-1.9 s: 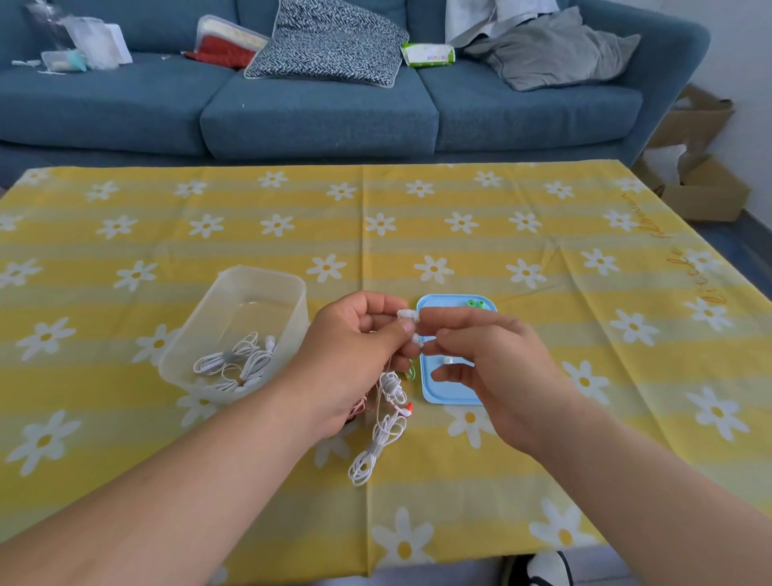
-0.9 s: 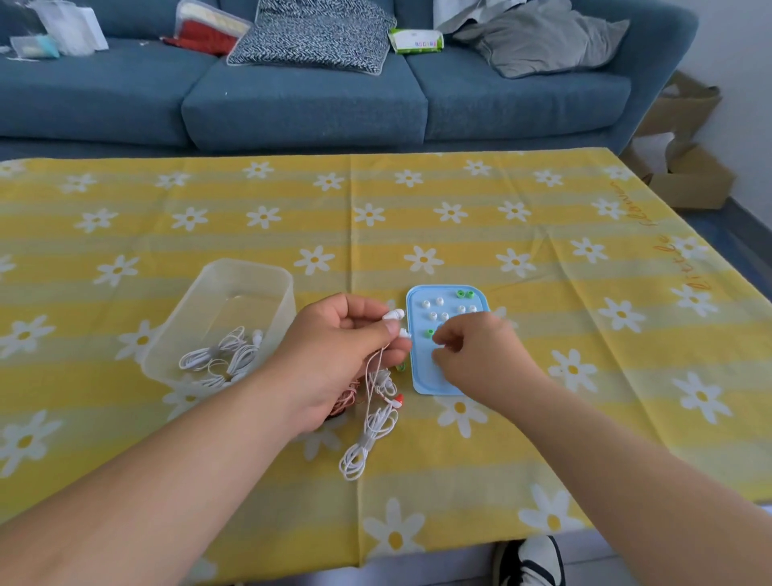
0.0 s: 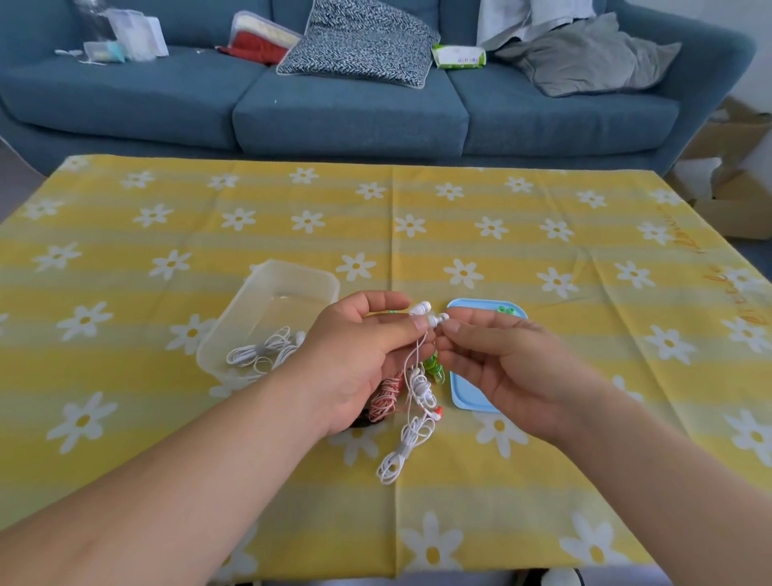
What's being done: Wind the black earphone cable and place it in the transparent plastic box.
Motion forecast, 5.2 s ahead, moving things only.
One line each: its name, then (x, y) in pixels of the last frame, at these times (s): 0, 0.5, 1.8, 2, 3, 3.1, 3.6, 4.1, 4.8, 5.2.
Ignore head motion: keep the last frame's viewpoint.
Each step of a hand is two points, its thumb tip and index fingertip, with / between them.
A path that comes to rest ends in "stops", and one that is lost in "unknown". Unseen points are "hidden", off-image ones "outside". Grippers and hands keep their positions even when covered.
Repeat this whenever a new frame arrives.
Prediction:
white earphones: (407, 435) (411, 435) (402, 386) (382, 350) (300, 350) (294, 345) (265, 320) stops
black earphones: (362, 422) (362, 422) (362, 422) (362, 422) (362, 422) (362, 422) (373, 410) (343, 242) (411, 361) (421, 402)
left hand: (427, 326)/(411, 304) (438, 327)/(424, 303) (388, 391)/(403, 372) (391, 358)/(408, 346) (273, 303)/(282, 293) (315, 304)/(320, 308) (340, 409)/(347, 402) (346, 255)/(326, 249) (480, 357)/(453, 347) (493, 373)/(498, 369)
right hand: (452, 334)/(437, 322) (456, 333)/(448, 322) (395, 401)/(417, 411) (398, 342)/(403, 366) (358, 325)/(352, 330) (370, 330)/(363, 331) (390, 394)/(385, 414) (373, 379)/(378, 348) (485, 345)/(462, 345) (485, 374)/(480, 398)

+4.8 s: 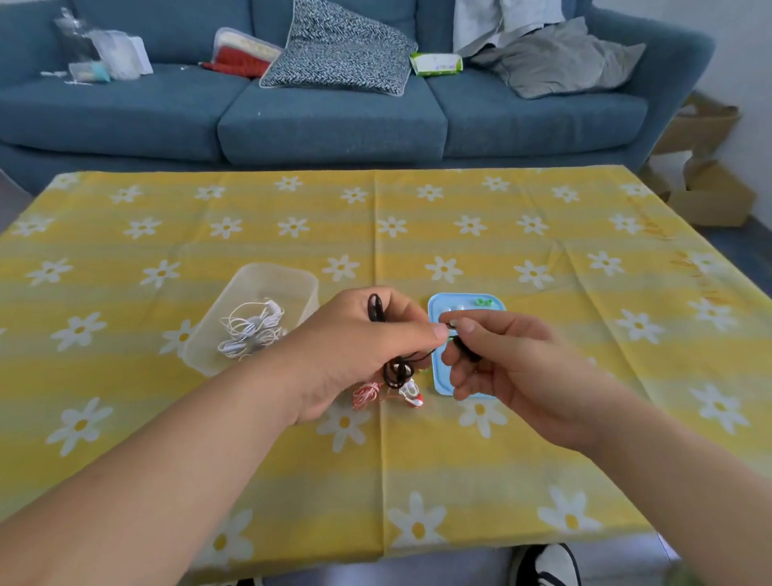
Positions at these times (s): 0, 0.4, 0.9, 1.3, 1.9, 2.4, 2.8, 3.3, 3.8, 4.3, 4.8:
black earphones: (398, 356) (425, 396) (432, 383) (428, 381) (441, 381) (453, 390) (452, 388) (435, 396) (404, 405) (405, 378) (402, 359)
black ear tip: (500, 341) (500, 341) (500, 341) (500, 341) (500, 341) (500, 341) (504, 342) (487, 335) (467, 326) (442, 316) (424, 314)
left hand: (448, 340)/(426, 334) (464, 356)/(469, 352) (443, 336)/(456, 323) (439, 338)/(439, 328) (452, 324)/(452, 319) (464, 334)/(460, 327) (462, 338)/(468, 332) (441, 344)/(447, 334) (430, 343)/(439, 335) (417, 321)/(429, 319) (406, 318)/(417, 314)
right hand: (457, 331)/(437, 333) (459, 358)/(454, 380) (473, 364)/(446, 349) (463, 348)/(450, 333) (460, 357)/(456, 350) (545, 337)/(531, 336) (524, 350)/(505, 341) (520, 355)/(497, 351) (515, 364)/(496, 370) (442, 328)/(440, 321) (426, 335)/(424, 327)

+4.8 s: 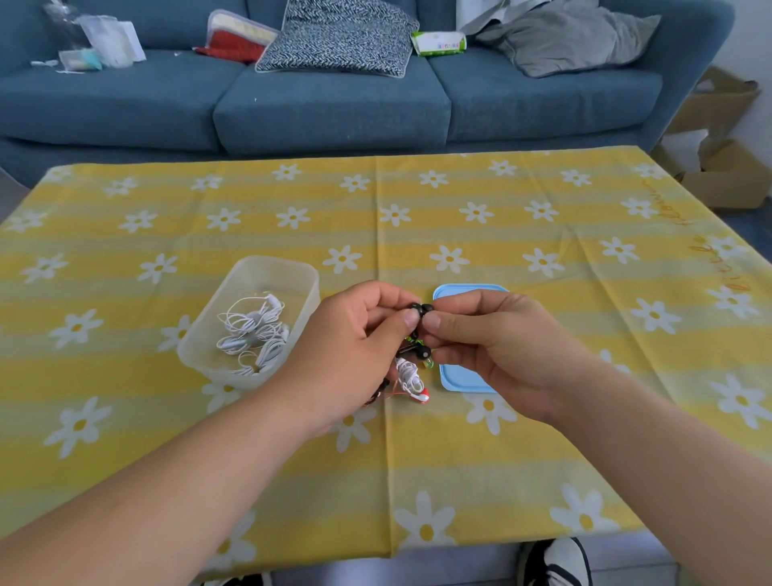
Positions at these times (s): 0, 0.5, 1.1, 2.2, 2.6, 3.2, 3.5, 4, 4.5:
black earphones: (404, 356) (407, 354) (410, 357) (443, 381) (452, 386) (458, 376) (448, 370) stops
left hand: (408, 312)/(419, 308) (410, 306)/(416, 301) (416, 303)/(419, 282) (444, 329)/(457, 325) (457, 316)/(465, 326) (439, 315)/(454, 319) (444, 309)/(460, 306) (462, 310)/(468, 293) (444, 327)/(451, 324)
right hand: (430, 330)/(427, 321) (431, 324)/(426, 317) (451, 321)/(430, 301) (478, 332)/(469, 306) (474, 345)/(468, 331) (466, 336)/(466, 328) (473, 328)/(470, 314) (475, 327)/(456, 309) (530, 334)/(516, 330)

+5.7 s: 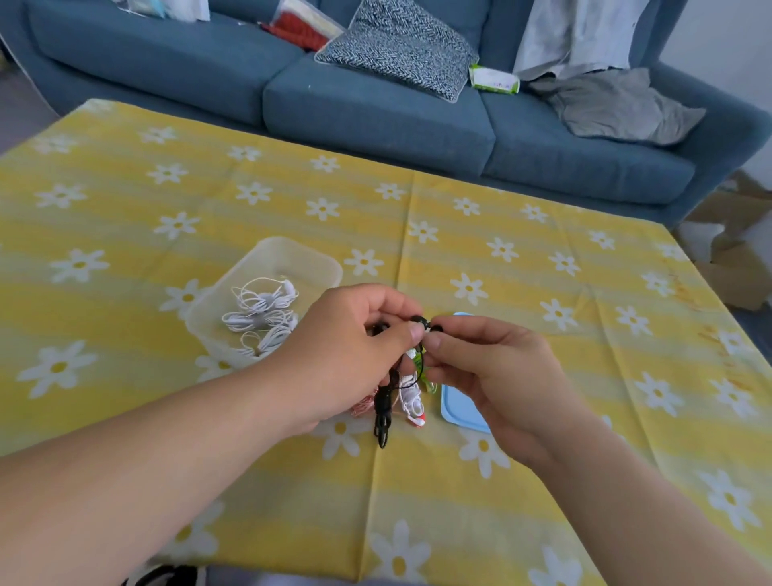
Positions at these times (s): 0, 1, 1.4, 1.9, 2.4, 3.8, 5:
black earphones: (386, 393) (396, 385) (391, 381) (386, 382) (388, 386) (410, 393) (393, 311)
left hand: (415, 327)/(423, 316) (426, 327)/(436, 311) (421, 322)/(430, 308) (420, 321)/(429, 308) (420, 321)/(430, 306) (437, 333)/(457, 317) (383, 328)/(412, 297)
right hand: (429, 349)/(430, 331) (449, 342)/(446, 330) (440, 341)/(438, 332) (440, 339)/(434, 330) (440, 337)/(439, 327) (447, 335)/(445, 349) (404, 319)/(379, 329)

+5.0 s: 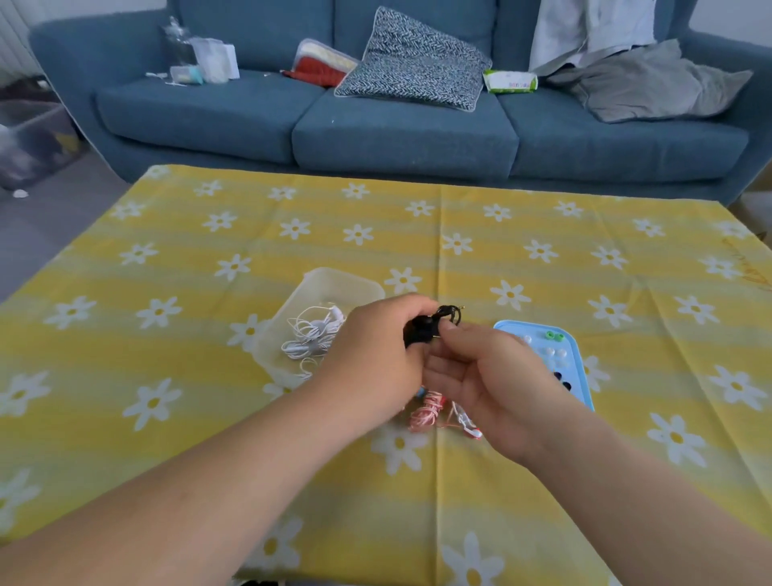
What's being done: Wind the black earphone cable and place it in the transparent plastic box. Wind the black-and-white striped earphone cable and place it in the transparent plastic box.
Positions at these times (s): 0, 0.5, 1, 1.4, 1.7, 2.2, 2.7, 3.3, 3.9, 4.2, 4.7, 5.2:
black earphones: (431, 325) (329, 296) (334, 314) (337, 328) stops
black-and-white striped earphones: hidden (363, 403) (363, 403) (388, 400) (374, 331) (400, 294) (473, 364) (528, 391) (542, 400) (535, 400) (492, 421) (470, 414)
black ear tip: (566, 387) (566, 387) (566, 387) (566, 387) (566, 387) hidden hidden hidden hidden hidden (559, 379) (518, 358)
left hand: (422, 343)/(447, 311) (326, 309)/(331, 292) (377, 337)/(384, 333) (361, 403)/(372, 384) (384, 351)/(386, 345) (424, 330)/(461, 321) (511, 339)/(509, 326) (560, 347)/(564, 335) (570, 348)/(570, 347) (564, 347)/(563, 341) (524, 373)/(524, 359) (501, 359)/(507, 347)
right hand: (442, 332)/(419, 344) (372, 316)/(359, 309) (401, 328)/(390, 327) (437, 382)/(418, 392) (420, 386)/(414, 376) (428, 363)/(424, 320) (523, 353)/(498, 334) (590, 358)/(578, 364) (586, 375)/(575, 369) (599, 367)/(591, 364) (574, 388)/(569, 400) (525, 373)/(528, 362)

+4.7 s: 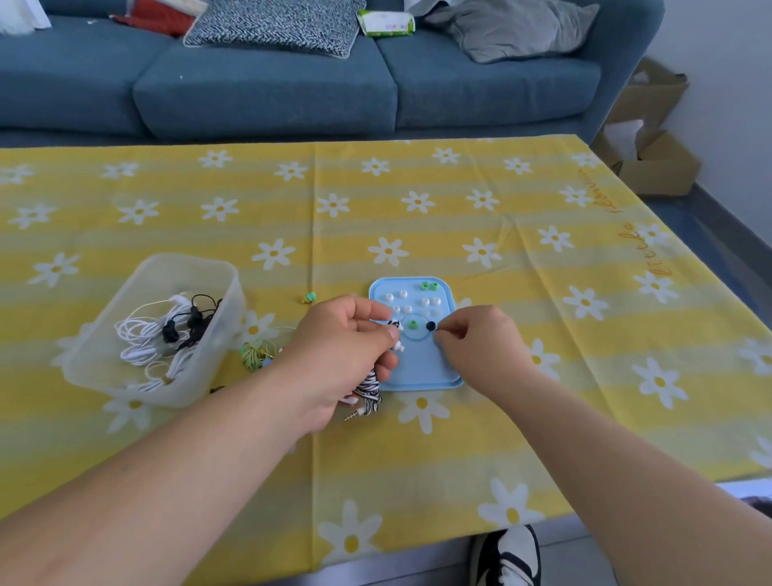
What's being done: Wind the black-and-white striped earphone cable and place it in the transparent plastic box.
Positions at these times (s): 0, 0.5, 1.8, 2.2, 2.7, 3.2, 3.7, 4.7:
black-and-white striped earphones: (368, 387) (331, 388) (290, 382) (292, 383) (292, 383) (285, 391) (287, 383) (294, 383)
black ear tip: (438, 330) (386, 319) (341, 296) (346, 295) (343, 302) (342, 306) (335, 294) (347, 304)
left hand: (390, 333)/(390, 318) (355, 325)/(362, 311) (316, 301)/(324, 295) (322, 302)/(327, 295) (318, 310)/(327, 305) (318, 313)/(331, 312) (311, 305)/(315, 297) (328, 313)/(333, 306)
right hand: (450, 336)/(443, 349) (384, 334)/(390, 322) (339, 311)/(329, 313) (346, 312)/(341, 309) (339, 315)/(344, 313) (335, 325)/(340, 319) (332, 310)/(328, 309) (356, 309)/(343, 299)

